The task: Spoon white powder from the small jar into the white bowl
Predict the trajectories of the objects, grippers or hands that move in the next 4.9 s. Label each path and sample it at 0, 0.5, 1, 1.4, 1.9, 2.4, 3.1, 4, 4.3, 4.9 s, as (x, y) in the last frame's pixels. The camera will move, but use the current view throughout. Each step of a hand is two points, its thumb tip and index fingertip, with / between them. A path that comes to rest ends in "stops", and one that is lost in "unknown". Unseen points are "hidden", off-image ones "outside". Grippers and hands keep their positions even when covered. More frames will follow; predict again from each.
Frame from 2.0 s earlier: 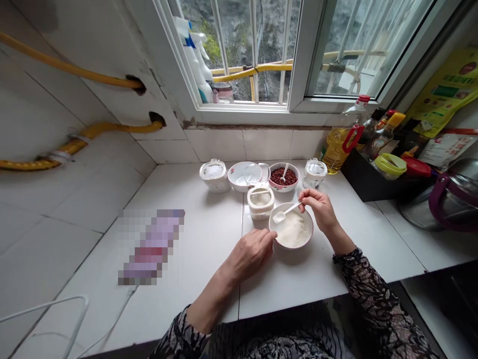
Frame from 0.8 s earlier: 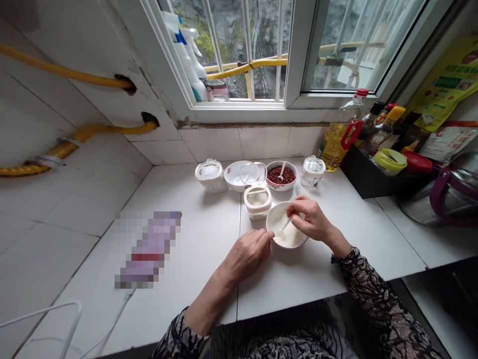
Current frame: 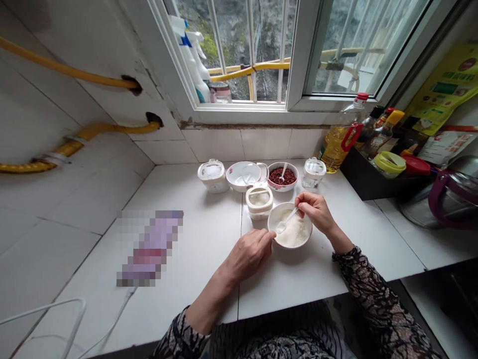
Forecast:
small white plastic spoon: (288, 219) (288, 215) (279, 191) (282, 201) (286, 226) (288, 219) (288, 219) (288, 215) (279, 197) (288, 214)
right hand: (299, 206)/(296, 209) (301, 202)/(299, 204) (293, 194)/(290, 193) (299, 199)/(293, 202) (294, 215)/(292, 221) (300, 207)/(297, 209) (299, 207)/(296, 209) (299, 203)/(298, 204) (296, 193)/(294, 193) (299, 203)/(296, 206)

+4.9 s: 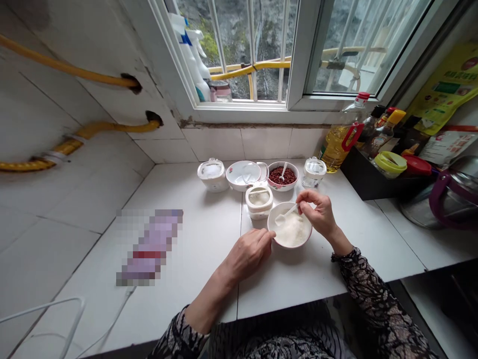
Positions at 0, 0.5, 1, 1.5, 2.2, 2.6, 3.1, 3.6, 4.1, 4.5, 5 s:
small white plastic spoon: (288, 213) (287, 223) (290, 216) (282, 199) (288, 212) (285, 225) (288, 217) (288, 216) stops
right hand: (299, 203)/(296, 206) (297, 209)/(294, 213) (302, 203)/(298, 206) (296, 194)/(295, 194) (300, 203)/(295, 207) (292, 213)/(288, 219) (299, 204)/(297, 207) stops

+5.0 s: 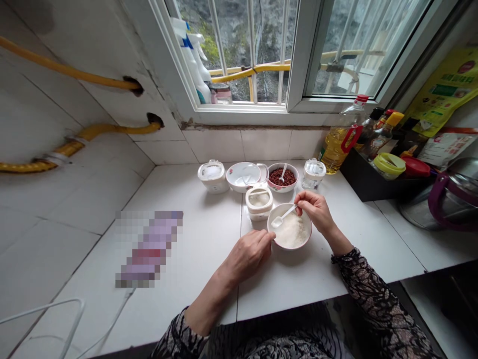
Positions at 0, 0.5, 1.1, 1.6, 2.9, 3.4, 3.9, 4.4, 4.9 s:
small white plastic spoon: (285, 214) (285, 216) (285, 217) (278, 194) (284, 225) (289, 213) (267, 200) (282, 222) (286, 218)
right hand: (297, 203)/(295, 204) (297, 204)/(294, 206) (297, 204)/(295, 206) (295, 192)/(293, 192) (291, 214)/(288, 220) (301, 201)/(297, 203) (285, 202)/(275, 205) (290, 215)/(285, 219) (296, 204)/(293, 208)

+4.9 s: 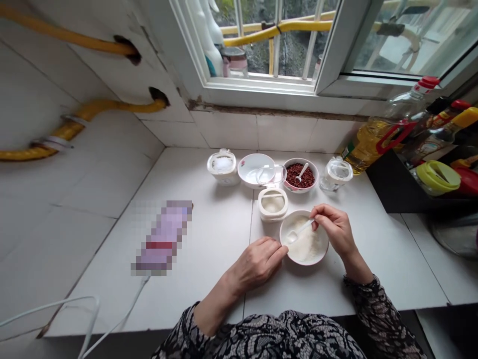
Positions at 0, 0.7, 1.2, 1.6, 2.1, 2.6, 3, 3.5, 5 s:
small white plastic spoon: (301, 229) (290, 201) (303, 219) (296, 233) (303, 226) (289, 200) (305, 222) (298, 235) (295, 200)
right hand: (314, 216)/(310, 219) (315, 204)/(311, 202) (320, 215)/(313, 219) (307, 223)/(301, 229) (318, 213)/(313, 216) (308, 208)/(302, 206) (321, 216)/(312, 220) (310, 222)/(304, 229) (313, 205)/(309, 202)

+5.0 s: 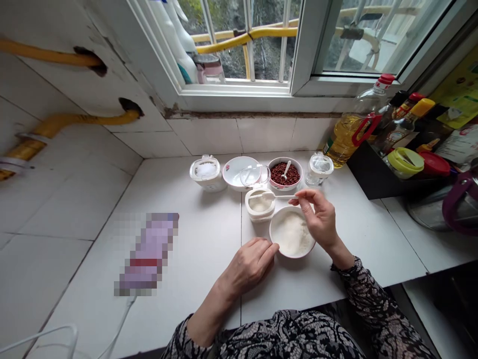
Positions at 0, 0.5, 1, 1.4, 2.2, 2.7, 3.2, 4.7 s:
small white plastic spoon: (281, 196) (295, 224) (294, 228) (296, 223) (272, 201) (290, 236) (298, 224) (291, 238)
right hand: (298, 199)/(294, 197) (303, 216)/(297, 222) (304, 213)/(299, 219) (306, 208)/(302, 212) (294, 205)/(284, 207) (297, 221)/(292, 230) (307, 209)/(303, 213) (297, 224)/(292, 232)

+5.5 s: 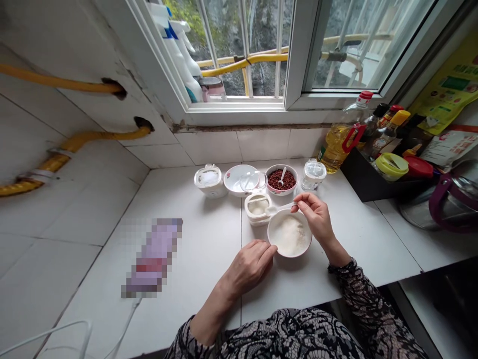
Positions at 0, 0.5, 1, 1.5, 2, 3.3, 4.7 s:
small white plastic spoon: (282, 206) (283, 208) (285, 230) (288, 221) (269, 207) (291, 225) (282, 235)
right hand: (298, 201)/(294, 202) (299, 208)/(290, 208) (292, 218)/(287, 225) (298, 210)/(294, 214) (286, 211)/(276, 212) (300, 212)/(296, 215) (288, 224)/(284, 231)

